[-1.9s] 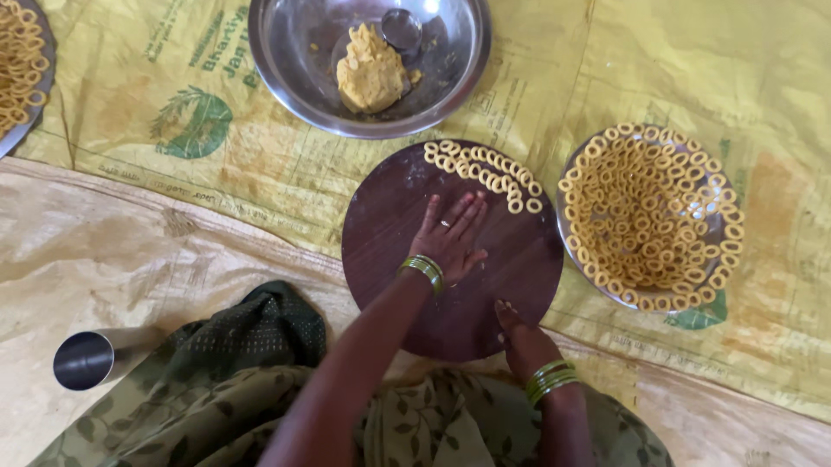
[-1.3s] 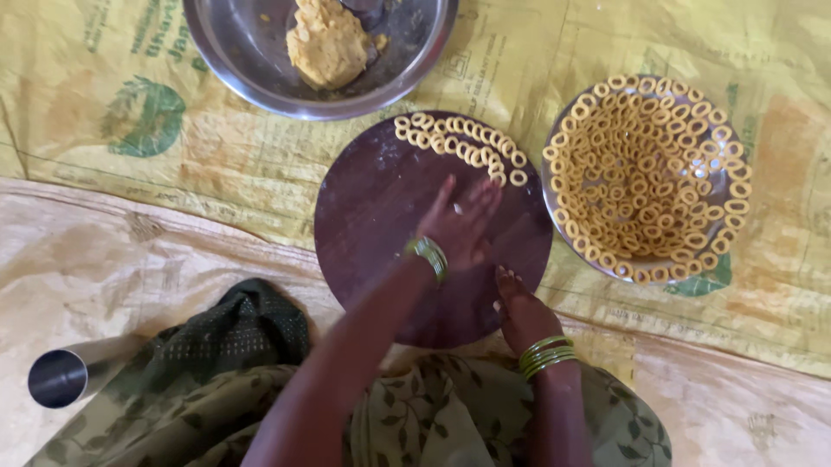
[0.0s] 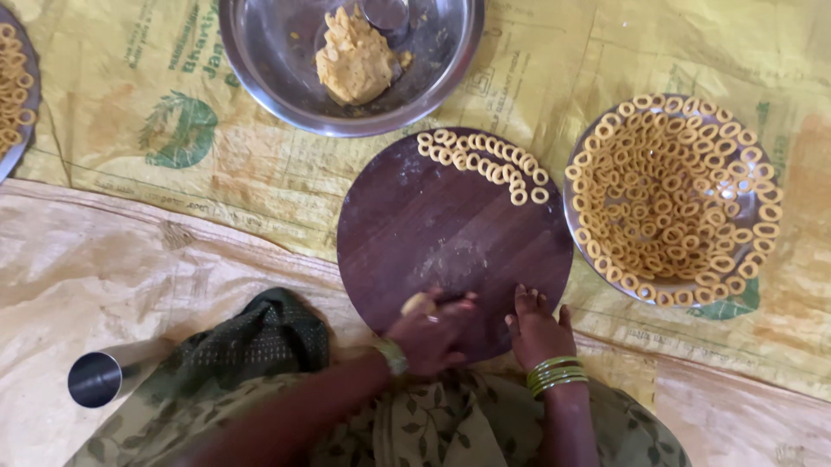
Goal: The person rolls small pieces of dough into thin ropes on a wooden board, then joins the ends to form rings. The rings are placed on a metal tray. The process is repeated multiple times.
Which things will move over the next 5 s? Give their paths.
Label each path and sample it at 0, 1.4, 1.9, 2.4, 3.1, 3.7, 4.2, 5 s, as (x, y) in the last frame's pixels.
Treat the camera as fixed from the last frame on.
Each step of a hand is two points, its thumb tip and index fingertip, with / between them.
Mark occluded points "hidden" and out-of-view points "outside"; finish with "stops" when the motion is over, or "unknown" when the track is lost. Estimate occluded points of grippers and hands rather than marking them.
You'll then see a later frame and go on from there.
yellow dough rope: (415, 304) hidden (450, 267) (433, 315) (437, 269) (422, 322) (468, 295) (466, 302)
left hand: (458, 354)/(466, 297) (467, 271)/(432, 225) (474, 213)/(453, 172) (446, 318)/(416, 273) (499, 236)/(490, 195) (459, 356)/(466, 314) (475, 286)/(459, 252) (464, 311)/(460, 291)
right hand: (510, 317)/(522, 285) (510, 315)/(517, 287) (503, 319)/(514, 289) (503, 315)/(514, 287) (508, 323)/(513, 291) (503, 317)/(507, 287) (481, 310)/(481, 288) (481, 316)/(479, 294)

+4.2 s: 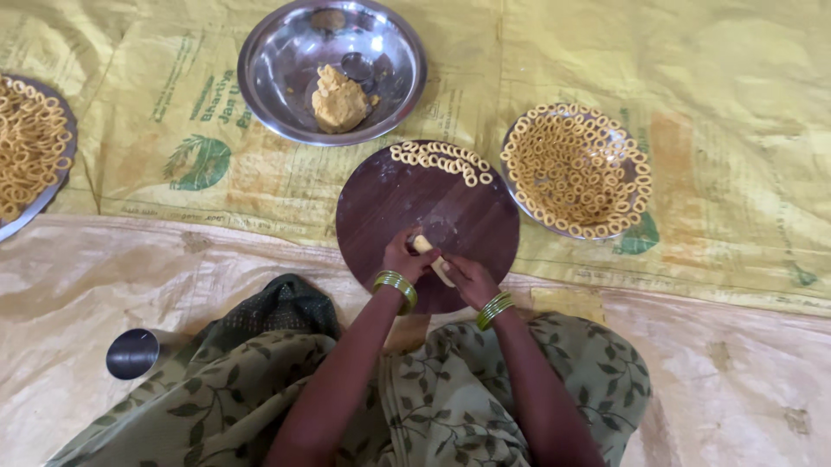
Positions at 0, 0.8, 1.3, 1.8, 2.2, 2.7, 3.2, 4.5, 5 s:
yellow dough rope: (434, 261) (432, 257) (417, 234) (435, 252) (423, 239) (410, 236) hidden hidden hidden
thick curved dough piece: hidden hidden hidden (349, 175) (351, 164) (349, 154) (353, 141) stops
left hand: (438, 251)/(422, 231) (431, 259)/(426, 243) (408, 232)/(400, 221) (350, 188)/(342, 165) (357, 200)/(349, 169) (362, 187)/(346, 159) (440, 196)/(421, 166) (447, 231)/(418, 195) (456, 210)/(444, 176)
right hand: (445, 266)/(443, 255) (445, 269)/(442, 257) (432, 250)/(430, 241) (439, 250)/(436, 243) (430, 249)/(422, 225) (410, 243)/(412, 221) (412, 261)/(416, 241) (466, 269)/(467, 247) (473, 270)/(464, 256)

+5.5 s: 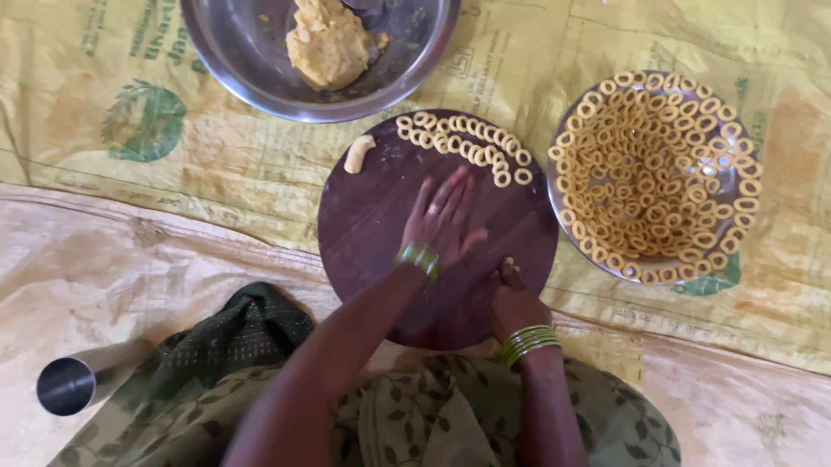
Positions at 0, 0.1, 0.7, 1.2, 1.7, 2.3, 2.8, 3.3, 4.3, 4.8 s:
yellow dough rope: hidden (445, 249) (453, 258) (429, 306) (422, 277) (430, 252) (446, 248) (427, 299) (461, 251) (450, 292)
left hand: (487, 233)/(466, 179) (487, 202)/(465, 150) (477, 207)/(448, 161) (471, 313)/(456, 265) (487, 291)/(480, 240) (499, 214)/(475, 165) (509, 207)/(498, 162) (480, 328)/(476, 281) (496, 199)/(476, 149) (473, 284)/(458, 232)
right hand: (500, 300)/(495, 272) (498, 301)/(495, 273) (493, 302)/(494, 272) (496, 301)/(489, 283) (508, 291)/(495, 279) (516, 295)/(507, 266) (516, 295)/(508, 268) (513, 291)/(508, 264) stops

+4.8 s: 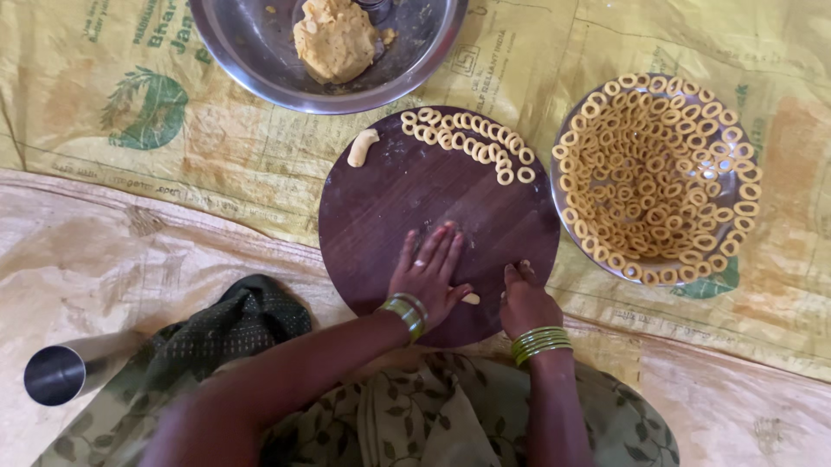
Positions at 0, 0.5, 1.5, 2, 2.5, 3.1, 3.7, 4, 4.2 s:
yellow dough rope: (448, 293) (446, 239) (436, 220) (438, 249) (432, 198) (434, 248) (454, 264) (440, 254) (443, 255)
left hand: (471, 286)/(457, 233) (483, 287)/(471, 234) (462, 249)/(440, 198) (456, 307)/(436, 253) (452, 205)/(419, 158) (436, 256)/(427, 239) (448, 259)/(452, 245) (441, 262)/(444, 245) (437, 256)/(438, 235)
right hand: (507, 290)/(510, 266) (512, 291)/(511, 264) (508, 292)/(505, 268) (508, 292)/(506, 269) (515, 295)/(512, 268) (501, 285)/(505, 260) (454, 270)/(455, 242) (451, 271)/(451, 244) (449, 271)/(452, 250)

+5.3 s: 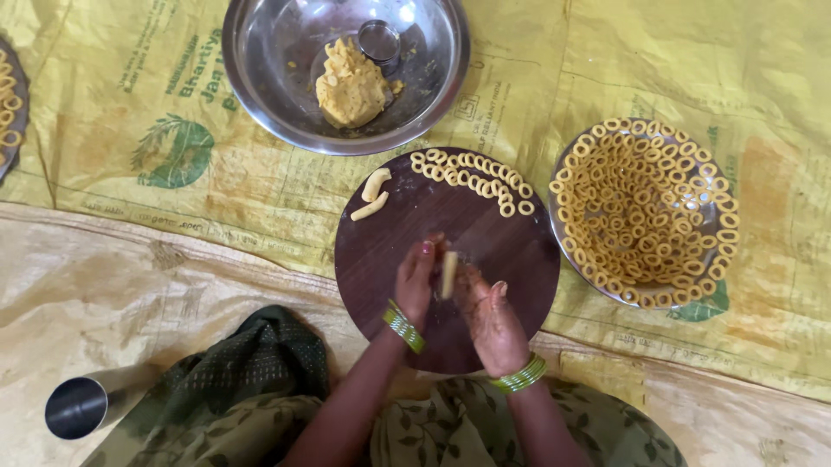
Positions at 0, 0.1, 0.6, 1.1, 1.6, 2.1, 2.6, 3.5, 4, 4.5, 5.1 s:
yellow dough rope: (448, 274) (438, 275) (434, 268) (429, 261) (425, 253) (439, 315) (440, 322) (440, 335) hidden hidden (437, 288)
left hand: (426, 242)/(438, 236) (434, 243)/(449, 243) (451, 280)/(459, 259) (490, 253)/(447, 219) (453, 221)/(413, 177) (508, 333)/(475, 280) (486, 301)/(448, 258) (486, 385)/(473, 322) (446, 250)/(423, 193) (456, 240)/(426, 193) (468, 305)/(447, 256)
right hand: (505, 280)/(463, 260) (509, 282)/(463, 265) (566, 272)/(525, 256) (572, 275)/(531, 258) (576, 282)/(534, 264) (566, 275)/(526, 258) stops

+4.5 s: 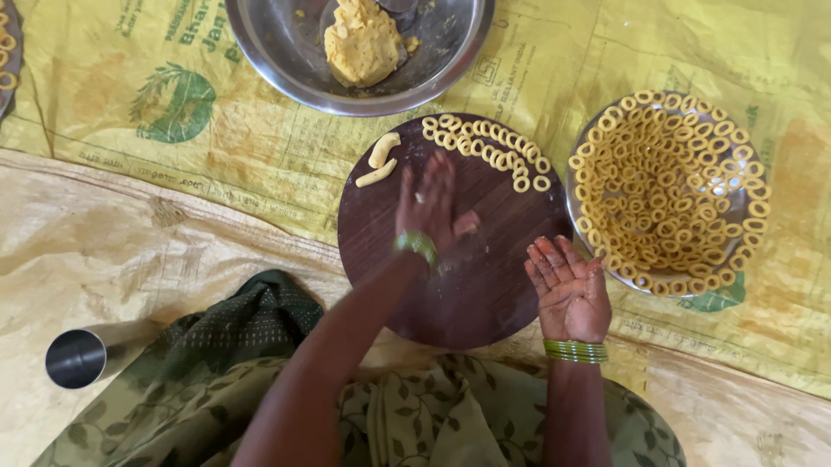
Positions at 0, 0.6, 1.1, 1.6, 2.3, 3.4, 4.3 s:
yellow dough rope: hidden (455, 263) (452, 288) (451, 231) (454, 296) (454, 282) (438, 283)
left hand: (480, 216)/(452, 163) (486, 284)/(468, 232) (496, 333)/(480, 272) (484, 231)/(471, 172) (429, 320)/(427, 294) (477, 235)/(451, 184) (460, 323)/(442, 270)

